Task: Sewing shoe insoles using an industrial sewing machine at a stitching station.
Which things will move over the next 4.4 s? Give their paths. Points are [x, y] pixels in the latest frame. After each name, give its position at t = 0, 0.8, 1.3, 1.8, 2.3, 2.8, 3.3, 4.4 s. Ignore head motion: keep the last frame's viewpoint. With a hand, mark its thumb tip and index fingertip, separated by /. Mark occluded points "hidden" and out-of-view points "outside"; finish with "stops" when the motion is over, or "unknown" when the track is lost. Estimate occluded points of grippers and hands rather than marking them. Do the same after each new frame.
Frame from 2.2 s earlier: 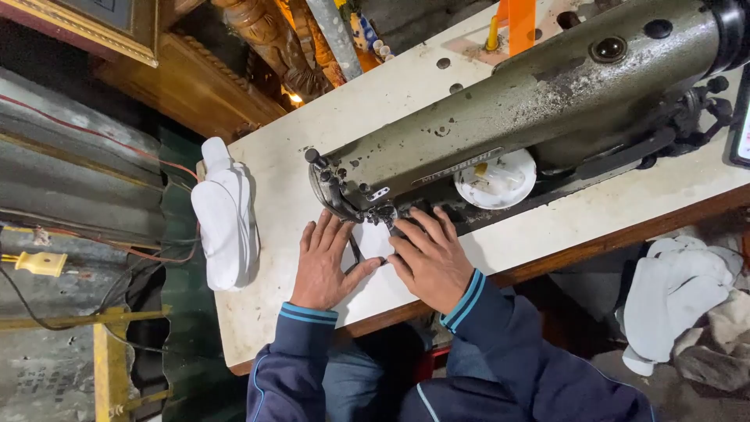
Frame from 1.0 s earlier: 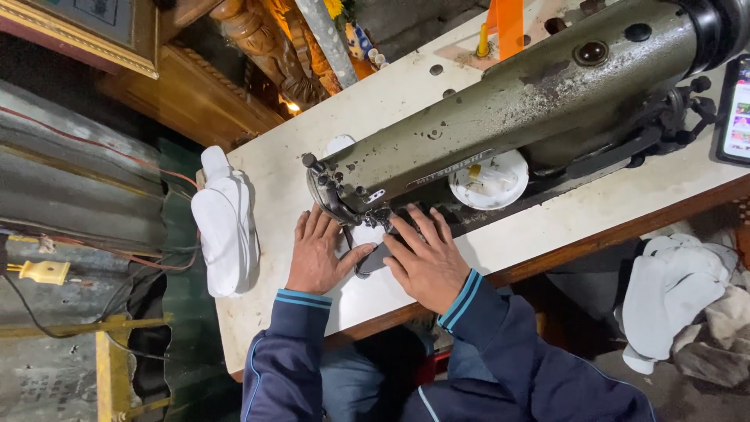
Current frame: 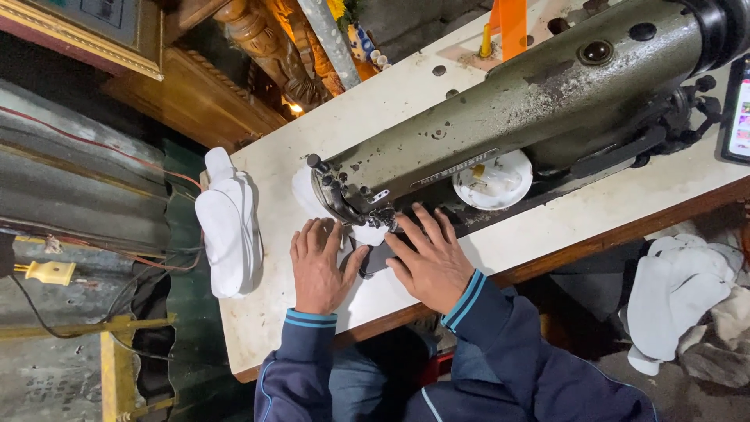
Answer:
white fabric insole: [342, 225] [328, 242] [341, 254] [359, 266] [380, 277] [386, 274] [385, 269] [379, 256]
left hand: [366, 249]/[341, 223] [366, 272]/[344, 248] [362, 286]/[344, 266] [370, 311]/[352, 290] [401, 346]/[381, 317] [410, 339]/[395, 313] [406, 335]/[391, 305] [396, 324]/[381, 293]
right hand: [388, 261]/[389, 239] [392, 260]/[393, 235] [391, 261]/[391, 232] [391, 260]/[387, 231] [395, 255]/[390, 235] [406, 252]/[393, 235] [404, 257]/[392, 238] [404, 261]/[391, 243]

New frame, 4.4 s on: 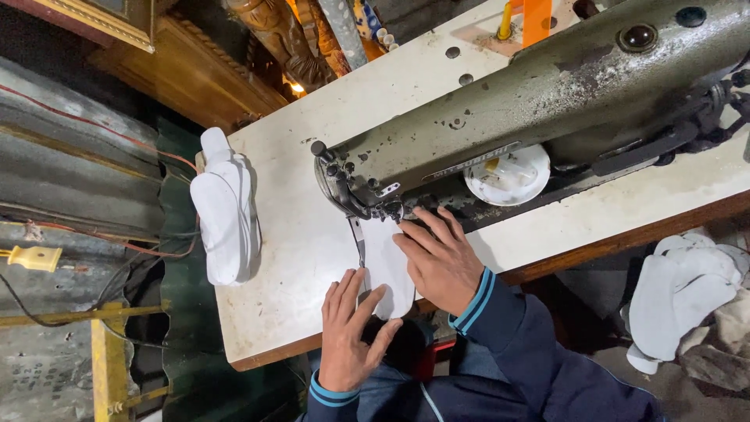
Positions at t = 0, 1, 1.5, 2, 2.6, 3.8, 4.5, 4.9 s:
white fabric insole: [383, 250] [380, 243] [379, 241] [378, 238] stops
left hand: [399, 321]/[384, 288] [391, 308]/[377, 279] [390, 303]/[375, 273] [393, 298]/[376, 268] [397, 293]/[374, 257] [396, 277]/[371, 243] [393, 273]/[369, 229] [385, 271]/[363, 221]

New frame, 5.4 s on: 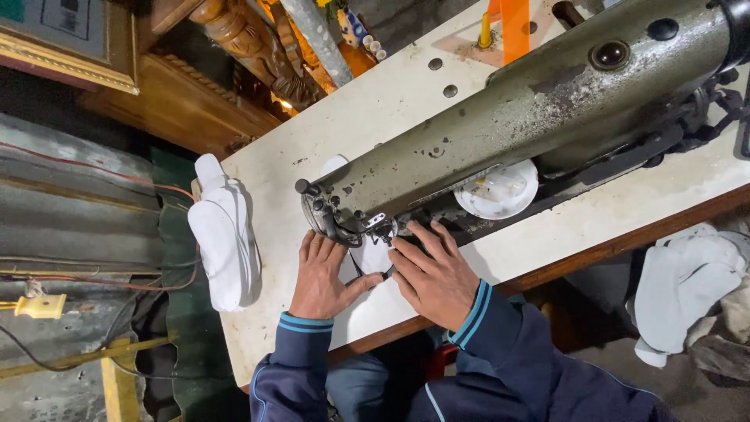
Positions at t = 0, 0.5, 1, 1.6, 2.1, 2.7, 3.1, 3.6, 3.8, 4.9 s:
white fabric insole: [369, 250] [370, 250] [367, 249] [317, 240] [340, 269] [376, 273] [384, 273] [381, 269] [380, 268] [381, 261]
left hand: [378, 280]/[354, 233] [383, 274]/[353, 229] [380, 270]/[347, 226] [375, 279]/[343, 248] [383, 293]/[362, 270] [408, 318]/[395, 290] [426, 332]/[404, 299] [421, 324]/[400, 292] [420, 322]/[400, 290] [398, 310]/[376, 270]
right hand: [394, 275]/[391, 256] [395, 274]/[394, 253] [388, 274]/[393, 251] [386, 274]/[396, 243] [386, 273]/[396, 247] [402, 263]/[395, 246] [407, 261]/[396, 246] [402, 261]/[394, 249] [403, 262]/[394, 250] [398, 269]/[390, 249]

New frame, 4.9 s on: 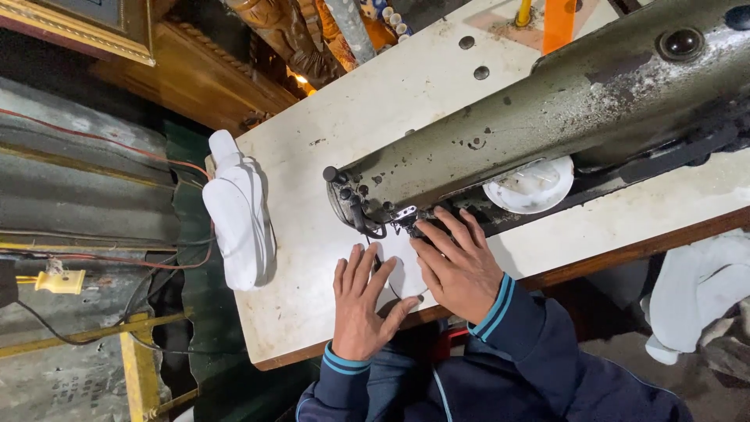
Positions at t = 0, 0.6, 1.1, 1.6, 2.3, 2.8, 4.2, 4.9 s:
white fabric insole: [401, 251] [400, 248] [397, 247] [395, 243] [391, 238] [389, 235] [342, 243] [389, 270]
left hand: [416, 301]/[395, 260] [411, 290]/[390, 250] [414, 280]/[386, 244] [413, 272]/[383, 241] [401, 259]/[375, 232] [396, 252]/[370, 218] [397, 267]/[376, 241] [408, 309]/[383, 288]

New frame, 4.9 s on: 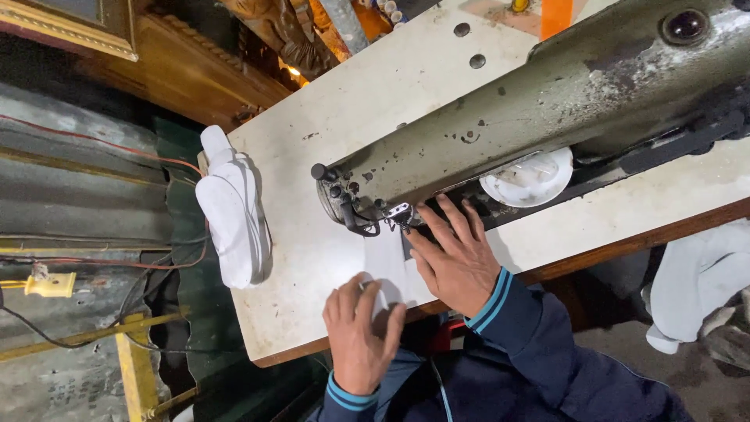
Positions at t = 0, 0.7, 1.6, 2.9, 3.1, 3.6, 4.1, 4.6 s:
white fabric insole: [383, 267] [409, 266] [397, 257] [390, 248] [390, 247] [392, 244] stops
left hand: [403, 306]/[378, 285] [450, 329]/[423, 292] [411, 318]/[395, 282] [398, 297]/[380, 260] [398, 292]/[380, 256] [399, 284]/[379, 247] [405, 275]/[380, 244] [405, 264]/[377, 238]

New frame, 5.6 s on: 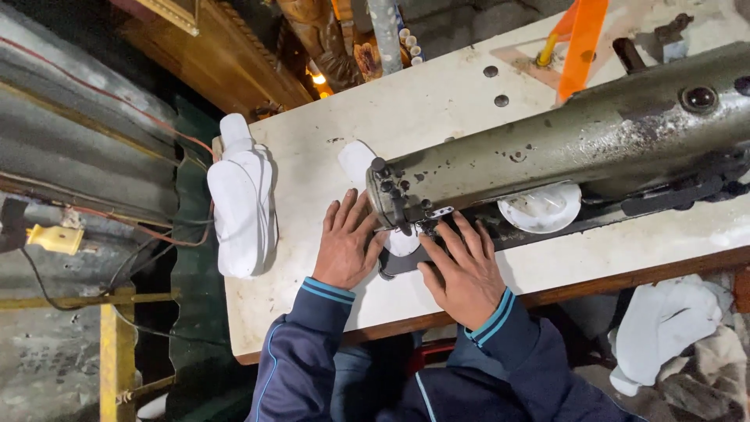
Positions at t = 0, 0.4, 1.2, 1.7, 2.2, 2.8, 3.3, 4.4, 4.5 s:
white fabric insole: [367, 188] [364, 184] [348, 224] [394, 253] [415, 273] [425, 268] [419, 263] [409, 250] [410, 250]
dirty beige rag: [707, 377] [707, 377] [707, 377] [707, 377] [707, 377] [722, 364] [734, 372] [712, 368] [707, 368]
left hand: [385, 233]/[382, 206] [383, 230]/[380, 202] [383, 258]/[370, 236] [407, 292]/[390, 270] [429, 309]/[415, 287] [463, 332]/[436, 281] [451, 327]/[426, 270] [443, 316]/[415, 256] [443, 315]/[416, 256]
right hand: [422, 264]/[423, 239] [415, 268]/[421, 239] [414, 271]/[421, 240] [433, 276]/[435, 247] [639, 326]/[667, 310] [661, 377]/[667, 375] [686, 368]/[705, 375] [685, 400]/[702, 384] [680, 385]/[701, 381]

